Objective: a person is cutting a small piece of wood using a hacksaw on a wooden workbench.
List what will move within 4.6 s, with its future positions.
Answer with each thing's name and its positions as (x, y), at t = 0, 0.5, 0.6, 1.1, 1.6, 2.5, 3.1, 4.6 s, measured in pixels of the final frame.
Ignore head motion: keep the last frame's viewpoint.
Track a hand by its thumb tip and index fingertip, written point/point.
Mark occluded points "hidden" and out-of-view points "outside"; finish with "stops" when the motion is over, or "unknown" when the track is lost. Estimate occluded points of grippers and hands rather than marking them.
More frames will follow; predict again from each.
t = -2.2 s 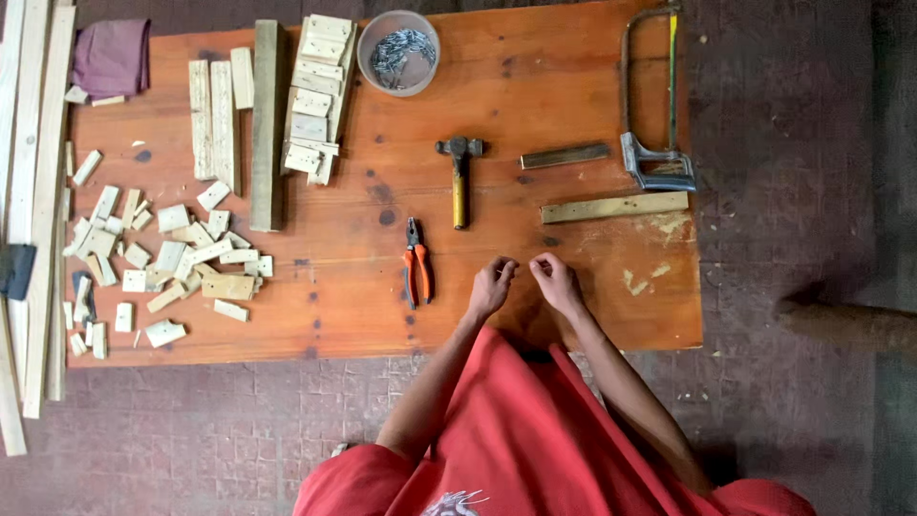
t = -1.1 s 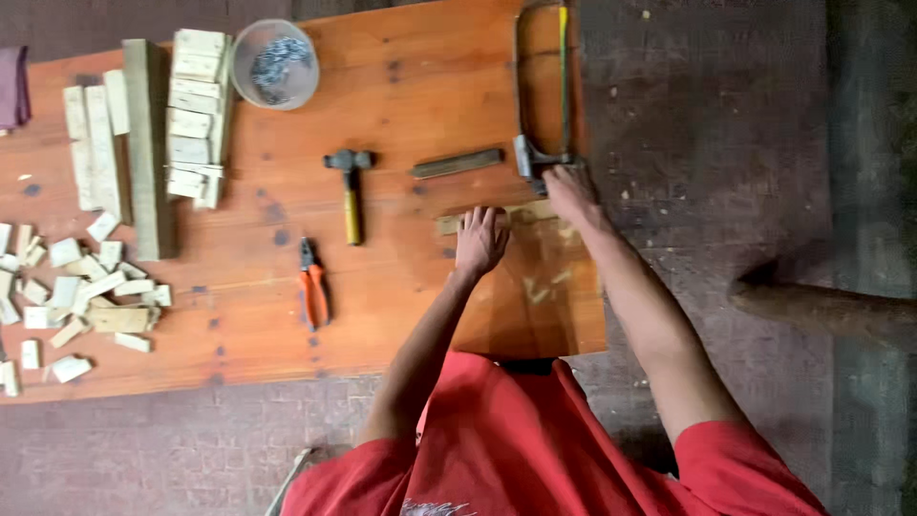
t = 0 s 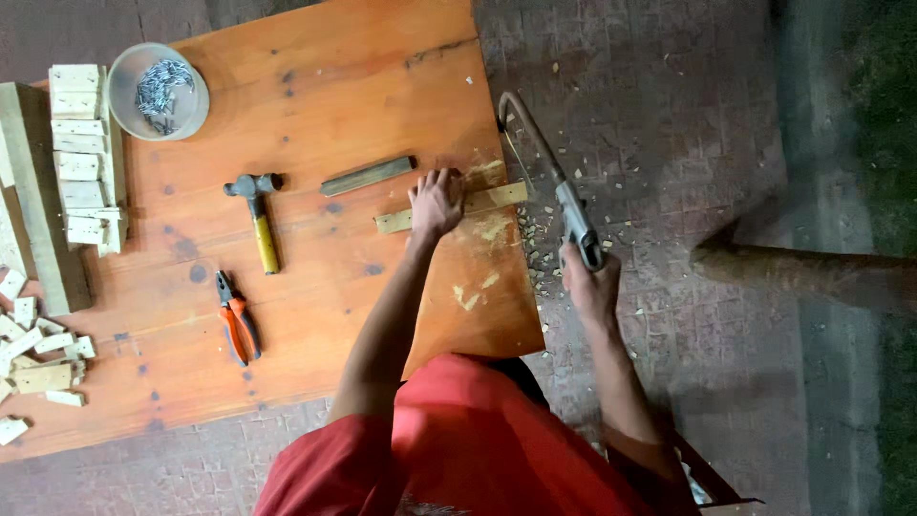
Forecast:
metal hacksaw: (559, 186) (553, 181) (556, 181) (546, 180) (519, 129) (517, 130) (534, 147) (537, 180)
left hand: (463, 192)/(456, 177) (470, 188)/(461, 166) (471, 191)/(460, 164) (472, 197)/(462, 167) (473, 172)/(464, 178) (471, 171)/(465, 186) (470, 169)/(465, 182) (480, 227)/(484, 186)
right hand: (564, 243)/(565, 282) (560, 255)/(564, 296) (562, 258)/(567, 298) (545, 261)/(549, 299) (520, 167)/(522, 183) (518, 182)/(519, 216) (539, 221)/(544, 247) (539, 267)/(544, 298)

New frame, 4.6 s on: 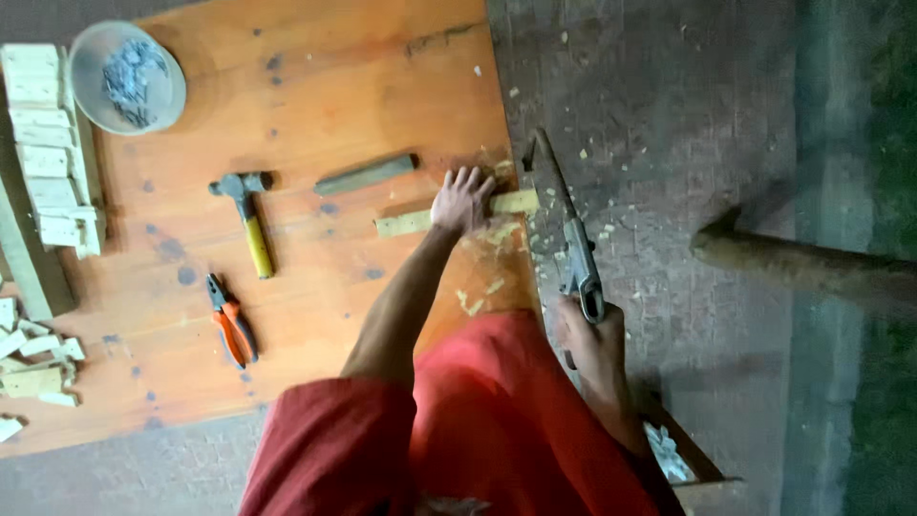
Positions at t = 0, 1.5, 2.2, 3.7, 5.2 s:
metal hacksaw: (569, 224) (571, 224) (541, 153) (568, 215) (536, 136)
left hand: (486, 224)/(491, 182) (488, 203)/(492, 181) stops
right hand: (559, 299)/(564, 334) (566, 307)/(574, 345) (537, 209)/(536, 227) (562, 289)/(569, 324) (529, 164)/(530, 182)

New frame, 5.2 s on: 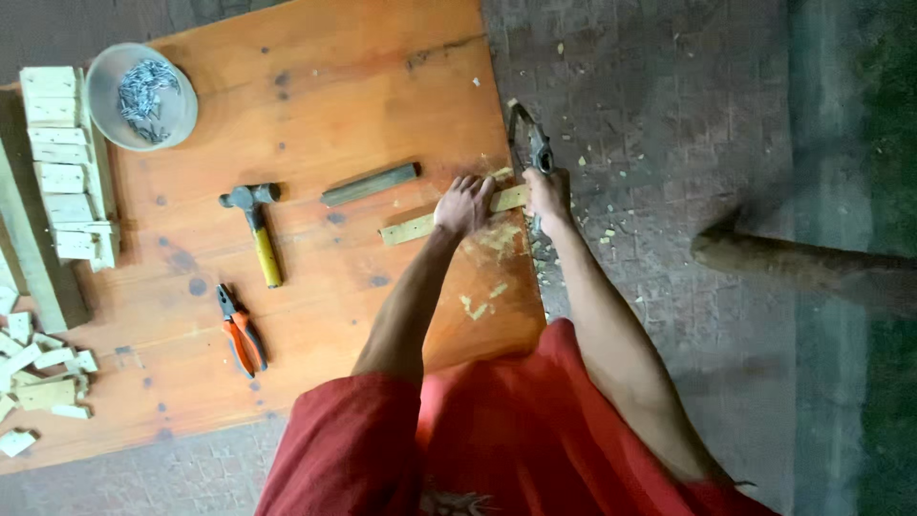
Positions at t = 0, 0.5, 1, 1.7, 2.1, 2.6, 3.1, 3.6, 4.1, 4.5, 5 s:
metal hacksaw: (532, 146) (563, 225) (530, 151) (553, 189) (528, 149) (561, 207) (536, 170) (550, 195) (553, 192) (531, 159) (561, 193)
right hand: (526, 173)/(527, 190) (557, 302)/(569, 333) (524, 175)/(530, 192) (542, 237)/(560, 263) (528, 186)/(530, 206) (552, 266)/(564, 293) (529, 216)/(537, 241) (545, 257)/(551, 282) (544, 243)/(557, 270) (527, 197)/(533, 218) (557, 237)/(560, 260)

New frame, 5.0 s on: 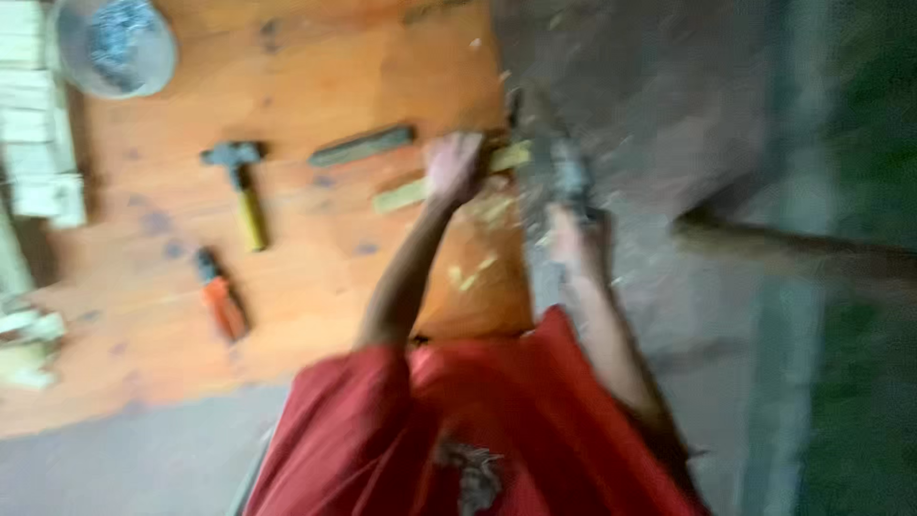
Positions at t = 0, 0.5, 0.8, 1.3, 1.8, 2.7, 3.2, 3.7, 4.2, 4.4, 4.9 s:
metal hacksaw: (559, 155) (551, 145) (573, 148) (608, 207) (573, 271) (517, 267) (494, 277) (516, 273) (547, 269) (556, 276) (580, 222)
left hand: (479, 183)/(481, 132) (240, 361)/(251, 363) outside outside (420, 374)/(404, 373) (336, 339)/(339, 336) (335, 380)/(333, 384) (419, 407)/(418, 407) (476, 420)/(470, 387) (449, 398)/(450, 389) (454, 229)/(452, 220)
right hand: (553, 201)/(555, 225) (550, 174)/(572, 205) (572, 171)/(588, 198) (613, 261)/(620, 301) (663, 380)/(609, 382) (548, 358)/(582, 401) (513, 362)/(537, 389) (536, 351)/(567, 386) (587, 343)/(633, 371) (586, 350)/(610, 384) (584, 285)/(594, 331)

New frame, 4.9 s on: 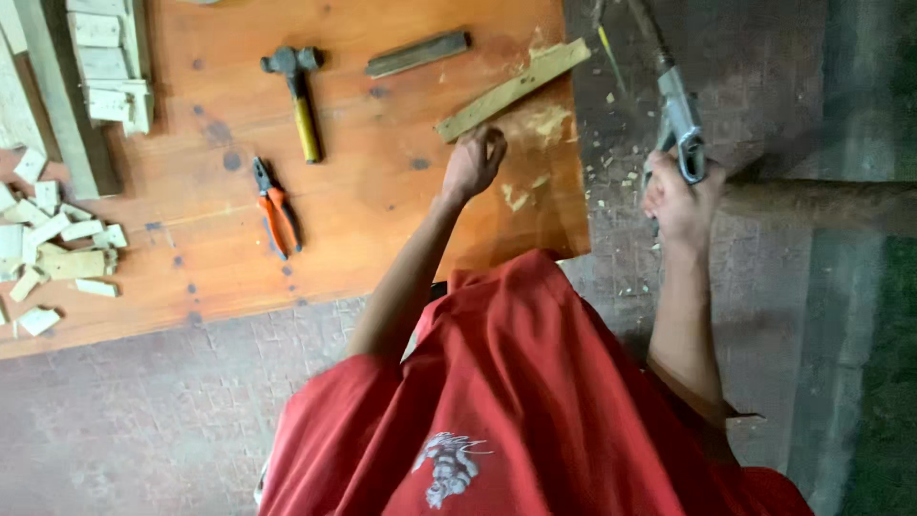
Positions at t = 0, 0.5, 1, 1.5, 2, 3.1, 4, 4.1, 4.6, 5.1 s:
metal hacksaw: (656, 79) (655, 31) (642, 34) (640, 31) (639, 33) (646, 38) (612, 4) (611, 1) (637, 36) (607, 6)
left hand: (505, 140)/(503, 134) (486, 117)/(499, 85) (519, 104)/(510, 69) (529, 104)/(520, 61) (521, 97)/(525, 71) (521, 98)/(528, 72) (529, 93)/(533, 70) (529, 86)/(533, 66) (527, 91)/(530, 68) (527, 96)/(531, 71)
right hand: (655, 153)/(665, 200) (660, 104)/(671, 141) (637, 101)/(648, 133) (632, 99)/(645, 132) (620, 109)/(632, 144) (639, 114)/(647, 155) (609, 71)/(613, 100) (603, 57)/(606, 80) (624, 110)/(623, 142) (595, 67)/(592, 83)

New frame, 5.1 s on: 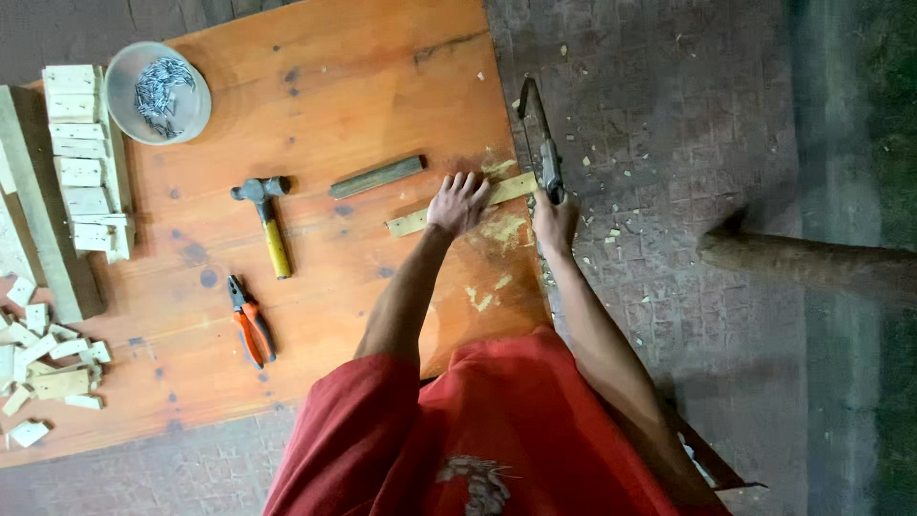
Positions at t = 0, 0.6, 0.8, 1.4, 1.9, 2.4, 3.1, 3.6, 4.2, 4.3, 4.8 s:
metal hacksaw: (543, 143) (563, 212) (547, 164) (563, 203) (541, 132) (558, 198) (553, 167) (571, 176) (541, 142) (548, 157) (537, 138)
right hand: (538, 195)/(536, 210) (554, 279)/(557, 311) (542, 225)/(542, 246) (555, 270)/(557, 301) (541, 178)/(541, 191) (550, 262)/(550, 287) (546, 226)/(544, 240) (580, 226)/(584, 243) (542, 174)/(544, 188) (551, 193)/(551, 225) (540, 172)/(540, 190)

